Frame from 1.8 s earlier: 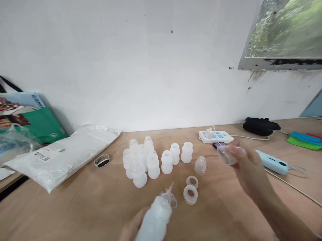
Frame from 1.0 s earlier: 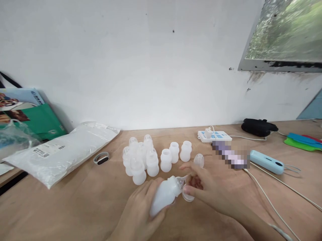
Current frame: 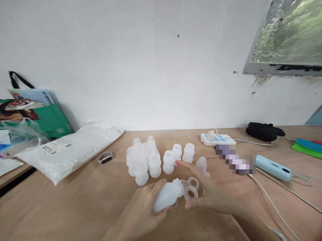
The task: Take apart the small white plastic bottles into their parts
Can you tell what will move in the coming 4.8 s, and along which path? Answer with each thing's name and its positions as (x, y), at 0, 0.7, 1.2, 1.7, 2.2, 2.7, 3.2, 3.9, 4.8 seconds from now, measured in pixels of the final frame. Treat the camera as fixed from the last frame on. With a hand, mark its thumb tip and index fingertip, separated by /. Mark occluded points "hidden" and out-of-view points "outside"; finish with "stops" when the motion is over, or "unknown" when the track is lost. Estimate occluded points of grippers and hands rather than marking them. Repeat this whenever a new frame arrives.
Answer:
white plastic bottle body: (166, 197) (158, 180) (165, 133) (165, 149) stops
translucent screw collar ring: (178, 187) (188, 172) (194, 167) (193, 167) (192, 168) (181, 181) (173, 196) (174, 195) (199, 161)
clear pointed nozzle: (185, 184) (196, 174) (201, 170) (199, 170) (199, 172) (188, 182) (180, 197) (179, 196) (169, 179)
left hand: (163, 207)/(170, 194) (160, 187)/(160, 170) (163, 136)/(165, 125) (167, 154)/(168, 148) (166, 141)/(172, 134) (178, 182)/(178, 188) (181, 194)/(178, 204) (180, 195)/(177, 204) (165, 177)/(161, 186)
right hand: (183, 204)/(176, 167) (188, 180)/(187, 167) (192, 174)/(193, 162) (192, 174)/(192, 162) (191, 175)/(191, 163) (181, 191)/(184, 181) (176, 207)/(173, 194) (178, 205)/(172, 189) (201, 168)/(200, 157)

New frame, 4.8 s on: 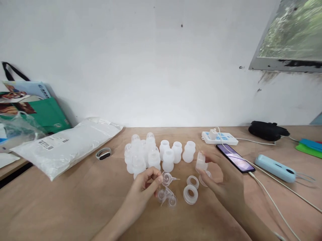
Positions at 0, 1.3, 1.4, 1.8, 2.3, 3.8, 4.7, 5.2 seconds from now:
translucent screw collar ring: (201, 161) (195, 180) (196, 179) (196, 180) stops
clear pointed nozzle: (168, 179) (158, 220) (158, 220) (158, 220) (171, 237) (163, 189) (160, 208) (160, 208)
white plastic bottle body: (154, 163) (154, 163) (154, 163) (153, 164) (157, 163) (175, 165) (165, 180) (166, 207)
clear domed bottle cap: (153, 153) (153, 153) (153, 153) (154, 150) (173, 149) (201, 162) (189, 176) (190, 190)
translucent screw collar ring: (154, 158) (154, 158) (154, 158) (153, 156) (167, 153) (190, 162) (179, 176) (179, 195)
clear pointed nozzle: hidden hidden hidden hidden hidden (198, 161) (187, 175) (186, 191)
left hand: (163, 176)/(159, 185) (160, 200)/(155, 208) (160, 193)/(156, 201) (160, 183)/(159, 191) outside/(170, 238) (163, 196)/(163, 204) (164, 188)/(162, 171) (150, 216)/(158, 206)
right hand: (203, 168)/(202, 156) (196, 177)/(183, 170) (191, 174)/(180, 167) (152, 161)/(150, 146) (170, 156)/(170, 141) (195, 166)/(199, 152) (181, 182)/(187, 166) (187, 175)/(192, 182)

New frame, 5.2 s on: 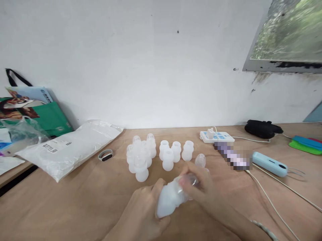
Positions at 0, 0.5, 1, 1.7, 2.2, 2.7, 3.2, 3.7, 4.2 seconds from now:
white plastic bottle body: (168, 200) (146, 188) (162, 191) (162, 208) (154, 211) (163, 194) (161, 191) (155, 189) (151, 197)
clear domed bottle cap: (188, 183) (204, 163) (205, 167) (205, 174) stops
translucent screw collar ring: (179, 189) (152, 176) (170, 182) (174, 199) (171, 191) (172, 188) (183, 180) (180, 182) (166, 193)
clear pointed nozzle: (185, 185) (155, 171) (176, 178) (178, 194) (177, 185) (178, 185) (191, 178) (188, 184) (172, 194)
left hand: (153, 210)/(160, 200) (154, 191)/(153, 180) (161, 195)/(165, 185) (170, 232)/(174, 209) (167, 200)/(172, 199) (166, 200)/(167, 187) (166, 198)/(165, 185) (166, 192)/(163, 174) (154, 186)/(155, 172)
right hand: (186, 171)/(190, 177) (201, 163)/(206, 160) (182, 182)/(182, 174) (174, 220)/(164, 199) (178, 218)/(167, 178) (173, 199)/(167, 177) (183, 189)/(178, 173) (173, 191)/(175, 187) (164, 203)/(152, 189)

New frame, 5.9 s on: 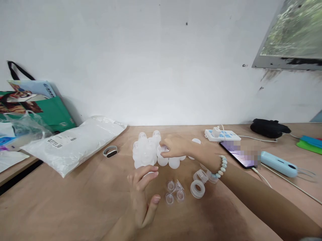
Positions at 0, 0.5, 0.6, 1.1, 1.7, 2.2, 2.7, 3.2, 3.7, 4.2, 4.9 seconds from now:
translucent screw collar ring: hidden (171, 150) (171, 158) (174, 187) (176, 191) (180, 192) (195, 160) (189, 175) (191, 180) stops
clear pointed nozzle: hidden hidden (176, 159) (179, 189) (182, 192) (184, 191) (163, 182) (162, 191) (164, 191) (164, 191) hidden
white plastic bottle body: (147, 162) (147, 162) (147, 162) (147, 162) (147, 162) (147, 162) (147, 162) (147, 162) (153, 170) (154, 173) (170, 191)
clear domed bottle cap: (146, 155) (146, 155) (146, 155) (146, 155) (146, 155) (146, 155) (146, 155) (146, 155) (147, 156) (165, 172) (186, 186)
translucent screw collar ring: (147, 162) (147, 162) (147, 162) (147, 162) (147, 162) (147, 162) (147, 162) (147, 162) (153, 167) (159, 173) (176, 188)
left hand: (154, 194)/(158, 175) (155, 184)/(161, 175) (157, 180)/(163, 176) (178, 183)/(179, 195) (181, 191)/(181, 200) (184, 191)/(180, 207) (169, 178)/(164, 191) (154, 186)/(157, 196) (155, 168)/(152, 162) (160, 174)/(165, 164) (164, 193)/(173, 179)
right hand: (164, 154)/(167, 153) (166, 156)/(163, 147) (167, 165)/(166, 152) (177, 197)/(174, 188) (175, 203)/(172, 189) (177, 209)/(173, 187) (194, 164)/(188, 154) (192, 174)/(187, 177) (189, 171)/(195, 180) (187, 172)/(186, 177) (182, 193)/(177, 179)

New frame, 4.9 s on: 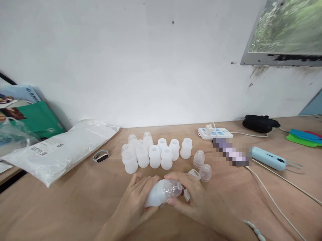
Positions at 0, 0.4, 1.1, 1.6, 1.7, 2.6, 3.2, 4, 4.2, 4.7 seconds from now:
white plastic bottle body: (154, 196) (157, 214) (158, 215) (144, 195) (145, 195) (161, 204) (156, 194) (158, 193) (156, 192) (155, 190)
clear domed bottle cap: (175, 188) (179, 196) (180, 177) (207, 160) (206, 161) (205, 169) stops
translucent screw collar ring: (165, 191) (169, 204) (170, 202) (151, 171) (152, 171) (170, 194) (166, 189) (168, 189) (168, 190) (171, 198)
clear pointed nozzle: (172, 189) (176, 198) (177, 195) (154, 162) (154, 162) (177, 191) (173, 186) (175, 187) (174, 189) (179, 199)
left hand: (153, 197)/(163, 182) outside/(174, 211) (167, 240)/(172, 207) (158, 192)/(159, 178) (158, 192)/(159, 177) (162, 211)/(171, 198) (152, 194)/(161, 181) (155, 190)/(162, 177) (154, 190)/(161, 177) (150, 189)/(159, 173)
right hand: (168, 197)/(165, 182) (172, 208)/(176, 203) (182, 167)/(183, 180) (201, 156)/(213, 161) (200, 161)/(212, 165) (165, 199)/(171, 194) (166, 200)/(165, 186) (166, 198)/(162, 176) (169, 198)/(161, 189) (171, 207)/(165, 195)

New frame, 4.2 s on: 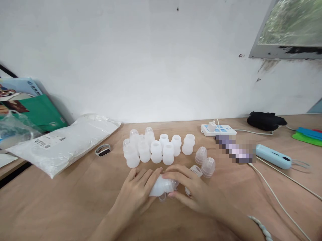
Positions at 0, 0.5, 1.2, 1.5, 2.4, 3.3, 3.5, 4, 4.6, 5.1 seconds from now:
white plastic bottle body: (157, 187) (156, 184) (156, 181) (171, 164) (172, 136) stops
translucent screw collar ring: (169, 185) (173, 193) (173, 185) (190, 159) (183, 147) (165, 183) (163, 182) (163, 189) (161, 190) (197, 146)
clear pointed nozzle: (175, 184) (181, 194) (182, 189) (198, 162) hidden (173, 186) (172, 187) (171, 189) (168, 191) (156, 176)
left hand: (155, 184)/(163, 172) (151, 183)/(160, 168) (159, 186)/(159, 167) (159, 184)/(153, 159) (154, 181)/(155, 163) (167, 186)/(164, 193) (164, 183)/(163, 189) (168, 185)/(166, 198) (160, 190)/(156, 200) (154, 174)/(153, 183)
right hand: (170, 193)/(162, 184) (172, 201)/(166, 190) (169, 191)/(166, 187) (185, 160)/(185, 159) (182, 147)/(180, 146) (160, 206)/(163, 177) (161, 198)/(164, 183) (163, 201)/(165, 197) (161, 207)/(158, 181) (194, 150)/(198, 137)

